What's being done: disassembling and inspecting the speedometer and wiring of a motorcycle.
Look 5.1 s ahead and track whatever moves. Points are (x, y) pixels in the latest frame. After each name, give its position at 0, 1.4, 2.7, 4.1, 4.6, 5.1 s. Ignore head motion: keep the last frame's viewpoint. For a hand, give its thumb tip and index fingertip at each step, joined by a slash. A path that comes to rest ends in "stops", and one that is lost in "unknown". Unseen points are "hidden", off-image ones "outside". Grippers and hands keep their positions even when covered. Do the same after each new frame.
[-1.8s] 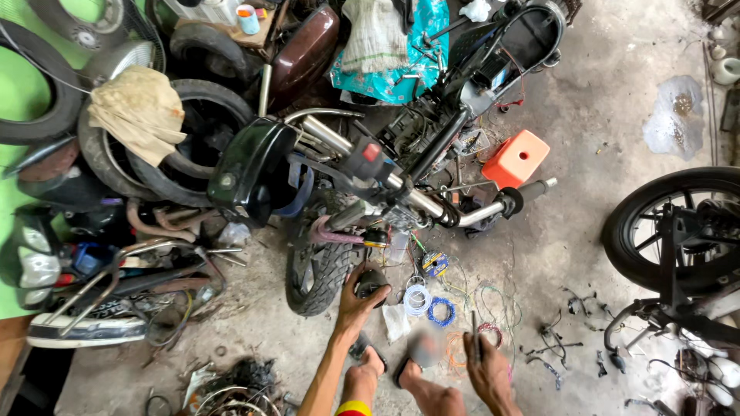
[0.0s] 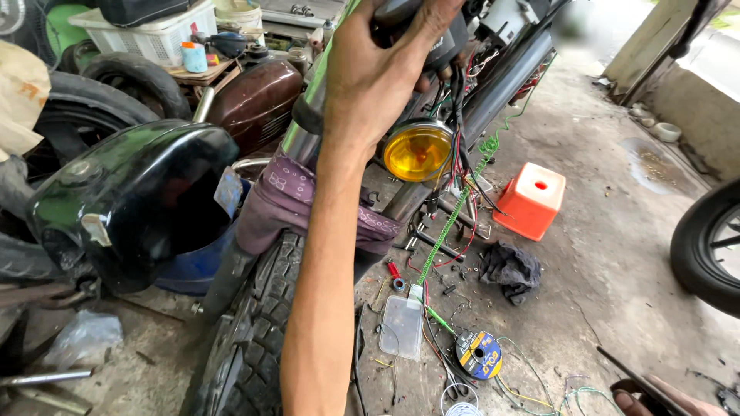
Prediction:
round black speedometer with wires: (422, 25) outside outside (534, 344) outside outside
dark metal T-handle wrench: hidden outside outside (554, 379) outside outside
left hand: outside/(440, 19) outside outside (577, 394)/(521, 295) outside/(587, 401) outside

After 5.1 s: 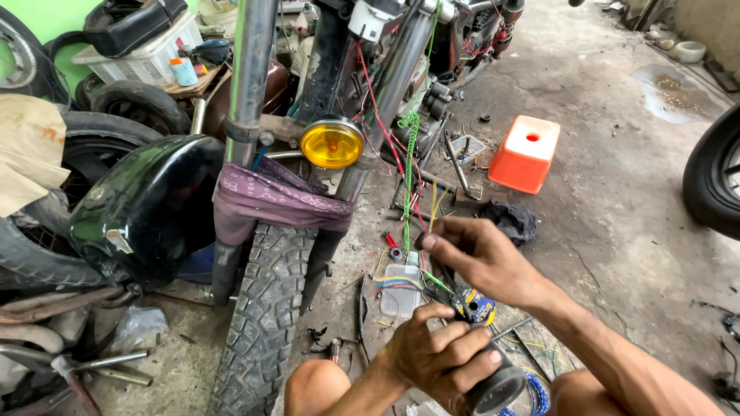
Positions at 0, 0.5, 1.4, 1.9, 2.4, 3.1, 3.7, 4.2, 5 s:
round black speedometer with wires: (486, 381) (444, 348) (394, 342) (349, 275) (366, 257) (391, 257) outside hidden outside
left hand: (481, 393)/(491, 357) (448, 394)/(442, 311) (399, 386)/(396, 307) (334, 289)/(351, 259) (358, 250)/(367, 237) (422, 280)/(394, 234) outside unknown
right hand: (422, 242)/(436, 263) (438, 227)/(436, 243) (401, 150)/(399, 143) (475, 185)/(484, 178) (414, 272)/(410, 268) (431, 265)/(444, 281) outside unknown

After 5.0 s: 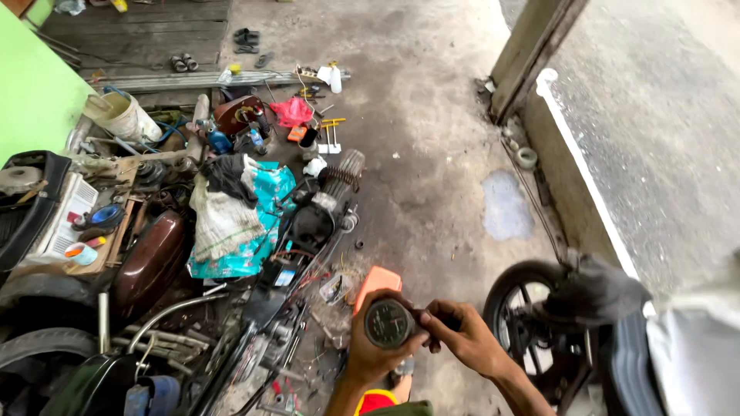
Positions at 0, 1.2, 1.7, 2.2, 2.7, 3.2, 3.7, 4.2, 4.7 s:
round black speedometer with wires: (390, 322) (381, 38) (324, 51) (319, 92) (312, 78) (305, 7) (339, 1) outside outside
red-handled pliers: hidden (315, 133) (315, 133) (315, 133) (332, 109) outside outside outside (422, 2)
left hand: (425, 336)/(400, 300) (393, 25)/(381, 22) (330, 49)/(321, 48) (323, 90)/(316, 90) (316, 73)/(309, 78) outside/(299, 14) outside/(332, 11) outside outside
right hand: (421, 318)/(427, 336) (396, 30)/(401, 39) (348, 84)/(348, 87) (326, 132)/(322, 134) (335, 111)/(333, 113) outside outside outside outside/(422, 4)

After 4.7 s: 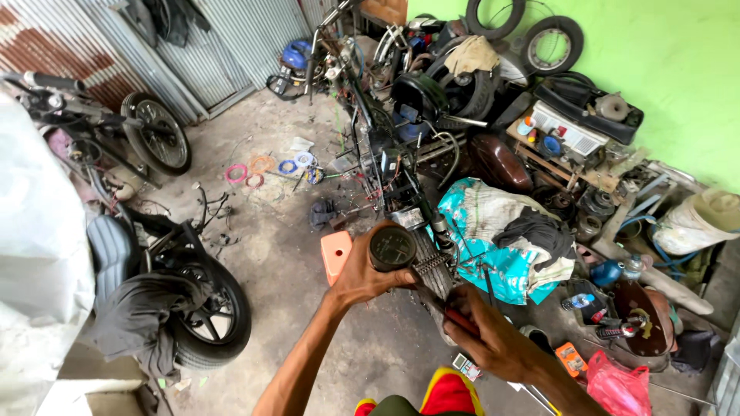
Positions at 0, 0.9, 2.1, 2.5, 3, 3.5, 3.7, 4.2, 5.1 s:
round black speedometer with wires: (392, 248) (262, 130) (124, 28) (116, 20) (134, 17) (170, 46) (166, 45) (160, 63) (140, 57)
red-handled pliers: (445, 309) (325, 192) (183, 85) (183, 82) (195, 76) (203, 84) (207, 90) (207, 97) (185, 86)
left hand: (416, 280)/(408, 240) (288, 141)/(279, 122) (106, 16)/(153, 32) (97, 9)/(144, 24) (123, 11)/(157, 16) (182, 37)/(173, 54) (171, 32)/(173, 53) (168, 43)/(171, 64) (143, 40)/(154, 55)
right hand: (447, 327)/(443, 308) (325, 203)/(341, 210) (181, 91)/(182, 99) (184, 92)/(185, 94) (186, 90)/(196, 93) (192, 96)/(200, 98) (197, 102)/(206, 104) (198, 106)/(213, 104) (187, 93)/(185, 89)

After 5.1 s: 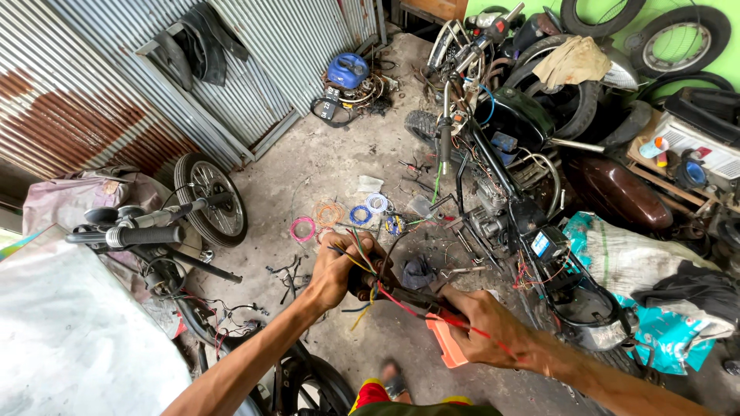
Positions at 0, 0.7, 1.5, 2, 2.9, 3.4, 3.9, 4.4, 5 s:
round black speedometer with wires: (365, 277) (366, 280) (360, 290) (345, 296) (333, 278) (316, 264) (321, 245) (354, 169) (352, 92)
red-handled pliers: (432, 305) (436, 301) (428, 308) (418, 322) (417, 313) (429, 312) (443, 281) (437, 224) (405, 121)
left hand: (369, 248)/(381, 265) (370, 241)/(377, 265) (366, 257)/(376, 280) (346, 293)/(362, 262) (355, 303)/(346, 254) (336, 283)/(316, 244) (341, 255)/(320, 226) (371, 181)/(353, 158) (346, 89)/(357, 90)
right hand: (447, 326)/(434, 311) (444, 320)/(451, 331) (435, 322)/(434, 346) (425, 333)/(420, 354) (417, 330)/(410, 313) (436, 328)/(430, 317) (444, 293)/(447, 303) (436, 229)/(431, 235) (399, 123)/(401, 111)

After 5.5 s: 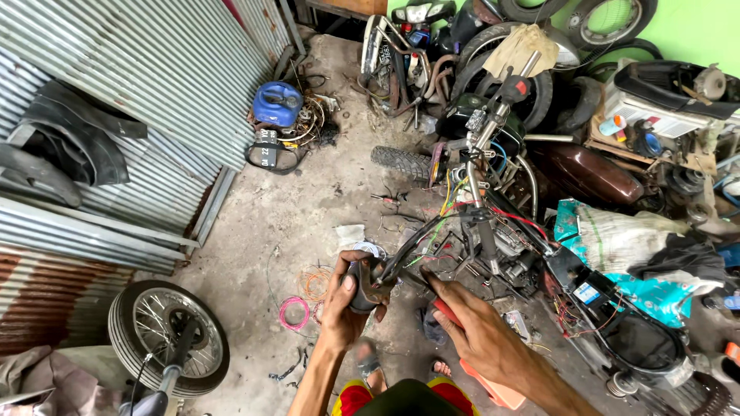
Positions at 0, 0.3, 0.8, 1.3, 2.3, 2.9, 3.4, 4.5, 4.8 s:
round black speedometer with wires: (363, 285) (361, 278) (370, 270) (374, 277) (329, 288) (331, 304) (335, 309) (352, 305) (354, 286)
red-handled pliers: (437, 300) (437, 298) (439, 282) (443, 283) (431, 317) (404, 321) (399, 319) (433, 322) (429, 296)
left hand: (354, 281)/(368, 265) (357, 279)/(365, 256) (374, 276)/(371, 253) (348, 269)/(364, 261) (331, 297)/(327, 268) (352, 315)/(343, 292) (333, 316)/(329, 290) (349, 287)/(367, 287) (351, 260)/(348, 281)
right hand: (435, 315)/(426, 275) (436, 312)/(429, 266) (450, 310)/(441, 262) (458, 294)/(454, 274) (429, 334)/(414, 334) (405, 344)/(405, 335) (403, 339)/(385, 311) (456, 347)/(437, 308) (464, 317)/(436, 277)

